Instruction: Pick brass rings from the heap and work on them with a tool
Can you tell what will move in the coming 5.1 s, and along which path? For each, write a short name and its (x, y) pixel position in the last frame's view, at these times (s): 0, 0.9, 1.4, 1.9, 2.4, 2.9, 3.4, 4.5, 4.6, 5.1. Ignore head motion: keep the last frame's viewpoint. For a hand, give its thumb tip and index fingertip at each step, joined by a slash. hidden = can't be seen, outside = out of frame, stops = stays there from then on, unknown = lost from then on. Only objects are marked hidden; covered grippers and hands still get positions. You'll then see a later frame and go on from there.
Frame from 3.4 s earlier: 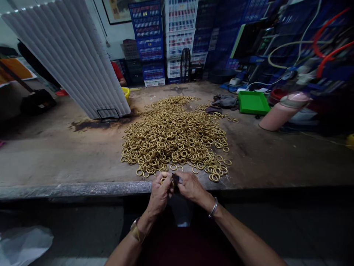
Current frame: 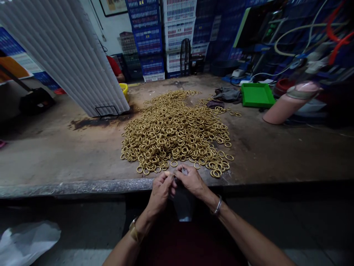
small dark-bladed hand tool: (184, 171) (177, 175) (175, 161) (182, 165) (183, 169) (180, 175) (176, 179) (186, 169) (184, 168) (180, 170)
left hand: (173, 174)/(175, 181) (172, 178)/(173, 185) (164, 175)/(167, 176) (171, 175)/(171, 170) (174, 175)/(174, 179) (171, 175)/(172, 179) (171, 177)/(172, 182) (170, 173)/(170, 170) (171, 174)/(171, 170) (173, 176)/(173, 180)
right hand: (175, 171)/(177, 175) (181, 177)/(177, 174) (175, 163)/(175, 161) (176, 168)/(176, 168) (173, 171)/(176, 175) (178, 175)/(177, 179) (181, 179)/(176, 177) (181, 171)/(182, 173) (176, 172)/(179, 176) (172, 170)/(176, 175)

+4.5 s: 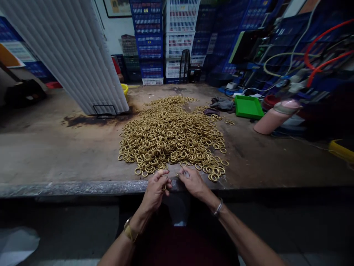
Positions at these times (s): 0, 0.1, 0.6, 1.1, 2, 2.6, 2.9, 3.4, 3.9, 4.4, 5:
small dark-bladed hand tool: (185, 172) (183, 171) (180, 173) (182, 169) (183, 161) (185, 157) (183, 163) (183, 166) (181, 171) (175, 177) (185, 162)
brass ring: (176, 177) (173, 178) (171, 177) (172, 179) (164, 194) (163, 193) hidden hidden hidden hidden hidden
brass ring: hidden hidden hidden hidden hidden hidden hidden (172, 173) (172, 172) (170, 175) (166, 193)
left hand: (170, 176)/(169, 172) (171, 176)/(170, 173) (173, 179)/(173, 182) (171, 180)/(171, 184) (169, 180)/(169, 184) (165, 175)/(167, 182) (169, 170)/(169, 169) (171, 171)/(171, 174) (173, 174)/(173, 179) (170, 172)/(171, 179) (170, 177)/(171, 182)
right hand: (180, 174)/(180, 176) (176, 175)/(178, 179) (172, 173)/(175, 177) (175, 173)/(176, 177) (184, 165)/(182, 160) (184, 157)/(184, 156) (178, 161)/(177, 164) (174, 168)/(176, 170) (172, 169)/(173, 173) (176, 179)/(174, 181) (183, 165)/(184, 161)

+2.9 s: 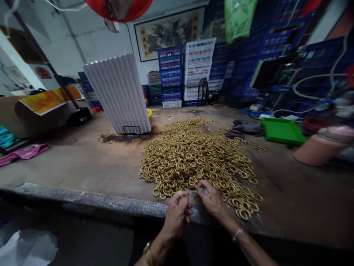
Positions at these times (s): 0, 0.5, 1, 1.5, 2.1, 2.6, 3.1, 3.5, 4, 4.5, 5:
small dark-bladed hand tool: (204, 190) (204, 193) (202, 198) (195, 205) (206, 189) (205, 188) (207, 194) (205, 197) (207, 195) (204, 199) (204, 196)
brass ring: hidden (192, 199) (191, 198) (190, 201) (186, 222) (185, 219) hidden hidden hidden hidden hidden
left hand: (189, 195)/(188, 195) (191, 196)/(191, 200) (193, 201)/(193, 207) (190, 198)/(191, 207) (190, 203)/(191, 210) (188, 202)/(189, 206) (196, 204)/(197, 197) (197, 202)/(197, 206) (195, 200)/(194, 207) (192, 198)/(192, 202) (192, 207)/(196, 201)
right hand: (198, 186)/(198, 190) (194, 194)/(196, 197) (192, 195)/(193, 200) (196, 207)/(194, 209) (204, 192)/(204, 187) (206, 189)/(206, 188) (197, 195)/(197, 196) (195, 195)/(197, 200) (197, 195)/(200, 201) (194, 198)/(194, 201) (195, 201)/(196, 201)

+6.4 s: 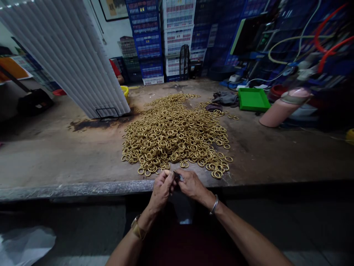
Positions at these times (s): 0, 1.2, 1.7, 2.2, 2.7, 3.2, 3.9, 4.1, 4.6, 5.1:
small dark-bladed hand tool: (178, 177) (190, 161) (187, 168) (186, 166) (179, 175) (191, 165) (189, 164) (188, 164) (187, 166) (189, 170)
brass ring: (173, 174) (169, 187) hidden hidden hidden hidden hidden hidden hidden hidden
brass ring: hidden (183, 165) (178, 172) (177, 171) (174, 172) (165, 186) hidden hidden hidden hidden
brass ring: hidden hidden hidden hidden (185, 167) (185, 167) (180, 169) (178, 172) stops
left hand: (173, 173)/(173, 180) (173, 172)/(173, 174) (177, 170)/(178, 174) (176, 171)/(178, 177) (175, 172)/(176, 179) (167, 170)/(169, 177) (174, 171)/(174, 169) (176, 175)/(178, 169) (178, 174)/(180, 174) (176, 172)/(177, 178)
right hand: (179, 180)/(175, 181) (186, 162)/(185, 163) (179, 167)/(179, 168) (179, 166)/(178, 171) (180, 178)/(176, 178) (188, 166)/(189, 163) (182, 166)/(182, 167) (178, 169)/(180, 170) (178, 167)/(180, 172) (182, 170)/(182, 175)

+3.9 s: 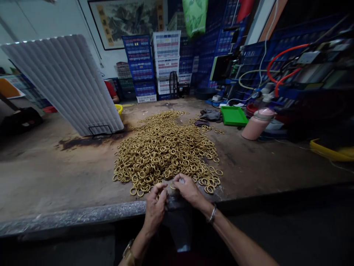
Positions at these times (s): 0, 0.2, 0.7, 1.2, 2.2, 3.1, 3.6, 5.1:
small dark-bladed hand tool: (181, 180) (180, 180) (180, 183) (182, 186) (191, 179) (183, 181) (181, 183) (174, 196)
brass ring: (173, 186) (171, 190) (172, 192) (171, 191) (165, 205) hidden hidden hidden
brass ring: hidden hidden hidden hidden hidden (173, 187) (172, 193) (169, 196)
left hand: (167, 189)/(167, 186) (169, 193)/(171, 186) (171, 192)/(173, 192) (168, 190)/(170, 196) (166, 192)/(167, 196) (165, 193)/(163, 189) (164, 192)/(165, 194) (168, 194)/(168, 203)
right hand: (175, 183)/(175, 184) (171, 186)/(173, 187) (171, 184)/(173, 189) (175, 187)/(176, 192) (192, 182)/(191, 179) (175, 185)/(178, 188) (174, 191)/(177, 193) (173, 198)/(174, 203)

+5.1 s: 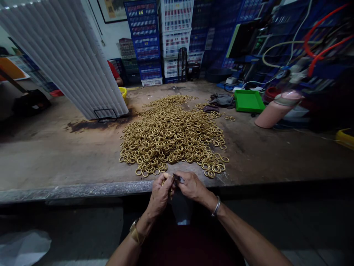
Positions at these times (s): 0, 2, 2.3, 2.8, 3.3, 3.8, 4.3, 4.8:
small dark-bladed hand tool: (178, 178) (166, 166) (175, 167) (183, 169) (183, 170) (175, 182) (173, 161) (181, 158)
brass ring: hidden hidden (170, 170) (175, 181) (175, 180) (170, 180) (167, 184) (164, 183)
left hand: (172, 176)/(172, 184) (173, 199)/(174, 197) (174, 200)/(177, 202) (172, 184)/(175, 179) (174, 179)/(175, 187) (171, 178)/(172, 185) (167, 180)/(168, 182) (166, 170)/(167, 175)
right hand: (176, 180)/(177, 185) (169, 170)/(166, 167) (171, 169)/(170, 171) (174, 175)/(175, 177) (175, 173)/(176, 178) (178, 185)/(174, 185) (176, 166)/(172, 154) (177, 157)/(175, 159)

